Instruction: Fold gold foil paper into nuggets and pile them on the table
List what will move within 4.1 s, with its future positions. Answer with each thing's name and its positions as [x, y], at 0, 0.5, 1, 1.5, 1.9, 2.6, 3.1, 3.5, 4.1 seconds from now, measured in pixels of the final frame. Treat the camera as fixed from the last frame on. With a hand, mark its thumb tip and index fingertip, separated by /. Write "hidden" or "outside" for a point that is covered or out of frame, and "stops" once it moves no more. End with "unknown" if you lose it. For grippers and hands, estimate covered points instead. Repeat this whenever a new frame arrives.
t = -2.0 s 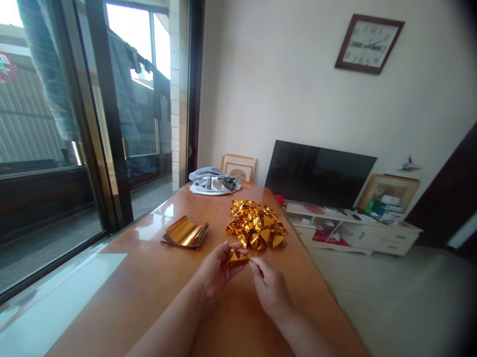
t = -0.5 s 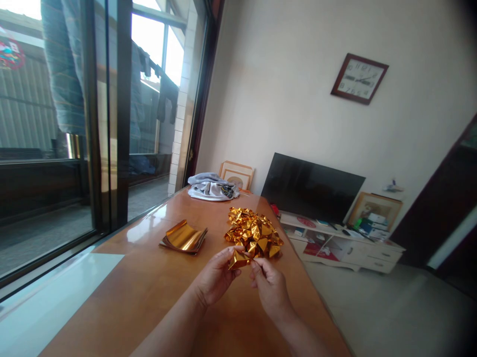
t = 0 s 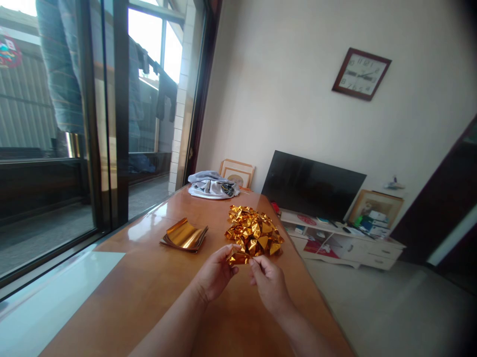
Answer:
folded gold foil nugget: [238, 257] [236, 253] [236, 247] [236, 247] [237, 248] [236, 247] [255, 232] [258, 214] hidden
left hand: [234, 248]/[239, 247] [233, 252]/[237, 252] [233, 252]/[235, 255] [230, 249]/[233, 255] [232, 249]/[236, 256] [228, 246]/[233, 256] [226, 245]/[227, 253] stops
right hand: [252, 260]/[249, 270] [248, 258]/[249, 271] [247, 255]/[247, 266] [244, 262]/[246, 252] [247, 260]/[243, 259] [247, 260]/[243, 261] [263, 230]/[260, 231] [263, 212]/[262, 214] [263, 222]/[261, 224]

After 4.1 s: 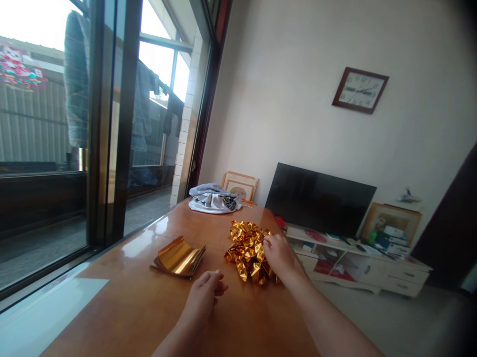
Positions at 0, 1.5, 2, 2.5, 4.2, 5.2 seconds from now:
gold foil sheet with white back: hidden hidden [180, 249] hidden hidden [243, 273]
left hand: [223, 270]/[224, 279] [183, 264]/[179, 266] [189, 262]/[185, 263] unknown
right hand: [268, 242]/[266, 243] [253, 334]/[259, 348] [257, 335]/[258, 344] [258, 336]/[260, 347] [255, 336]/[264, 352] [266, 305]/[261, 284]

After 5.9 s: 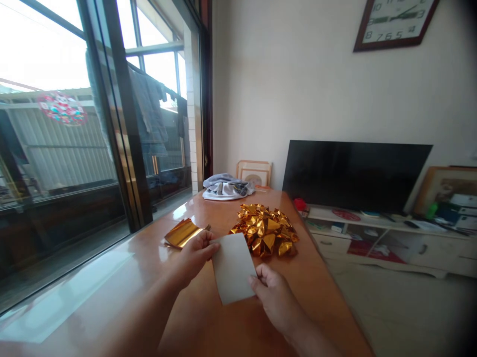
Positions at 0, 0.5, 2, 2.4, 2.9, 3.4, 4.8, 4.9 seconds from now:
gold foil sheet with white back: [234, 268] [236, 291] [241, 280] [242, 279] [240, 282] stops
left hand: [221, 244]/[217, 244] [218, 266]/[219, 264] [231, 300]/[232, 309] [235, 298]/[225, 302] [231, 293]/[217, 303] [229, 292]/[222, 301] [235, 318]/[240, 321] [236, 318]/[240, 321]
right hand: [248, 276]/[248, 280] [252, 291]/[245, 290] [255, 298]/[254, 307] [258, 299]/[265, 310] [256, 301]/[263, 310] [256, 295]/[260, 304] [259, 296]/[264, 303] [259, 297]/[265, 303]

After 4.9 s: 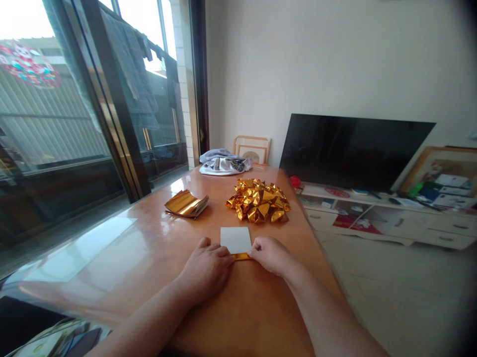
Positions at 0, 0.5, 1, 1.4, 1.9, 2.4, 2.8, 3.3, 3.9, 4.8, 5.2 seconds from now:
left hand: [231, 266]/[235, 269] [230, 269]/[233, 271] [229, 270]/[228, 275] [241, 271]/[238, 269] [242, 276]/[238, 269] [242, 275]/[238, 270] [245, 281]/[239, 270] [248, 289]/[244, 266] [228, 294]/[225, 271] [230, 262]/[232, 266] [231, 253]/[230, 260]
right hand: [251, 253]/[256, 257] [253, 256]/[256, 259] [252, 254]/[256, 258] [252, 256]/[256, 259] [257, 255]/[255, 258] [256, 273]/[252, 274] [260, 267]/[258, 271] [256, 272]/[256, 273] [257, 269]/[258, 274] [251, 260]/[250, 260] [240, 260]/[240, 253]

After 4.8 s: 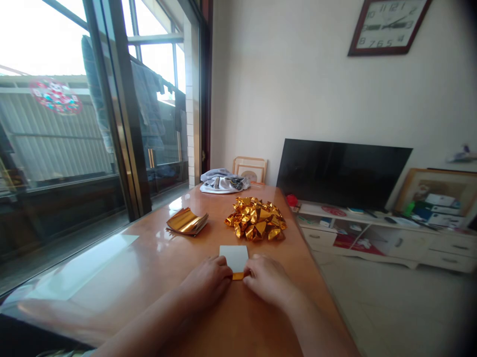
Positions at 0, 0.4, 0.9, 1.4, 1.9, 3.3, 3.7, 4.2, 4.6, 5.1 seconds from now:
gold foil sheet with white back: [234, 261] [233, 255] [233, 254] [232, 257] [228, 257] [233, 254] [228, 252] [224, 241] [232, 255] [235, 258]
left hand: [229, 280]/[231, 284] [230, 271]/[228, 279] [232, 271]/[228, 277] [231, 269]/[226, 276] [232, 279]/[225, 280] [226, 268]/[230, 266] [217, 256]/[217, 253] [219, 260]/[223, 262] [227, 275]/[233, 277] [221, 272]/[224, 275]
right hand: [250, 279]/[248, 279] [239, 278]/[239, 271] [236, 269]/[237, 274] [251, 270]/[250, 275] [240, 272]/[239, 277] [241, 267]/[238, 272] [237, 267]/[235, 272] [249, 261]/[244, 261] [243, 277]/[242, 278] [249, 271]/[248, 275]

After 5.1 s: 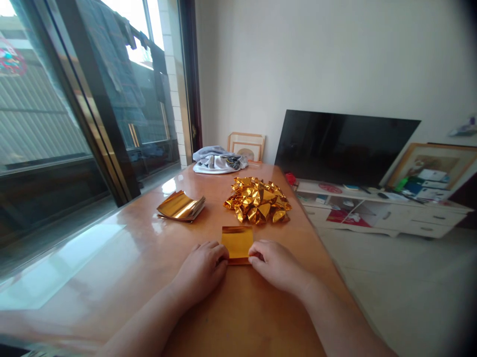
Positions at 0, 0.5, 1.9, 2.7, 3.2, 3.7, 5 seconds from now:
left hand: [224, 261]/[227, 264] [225, 254]/[226, 253] [237, 264]/[242, 266] [240, 271]/[240, 267] [225, 267]/[236, 268] [216, 261]/[221, 267] [230, 259]/[232, 261]
right hand: [254, 258]/[253, 262] [251, 250]/[258, 258] [252, 255]/[257, 256] [245, 282]/[243, 256] [245, 284]/[243, 259] [246, 284]/[242, 260] [247, 254]/[246, 258]

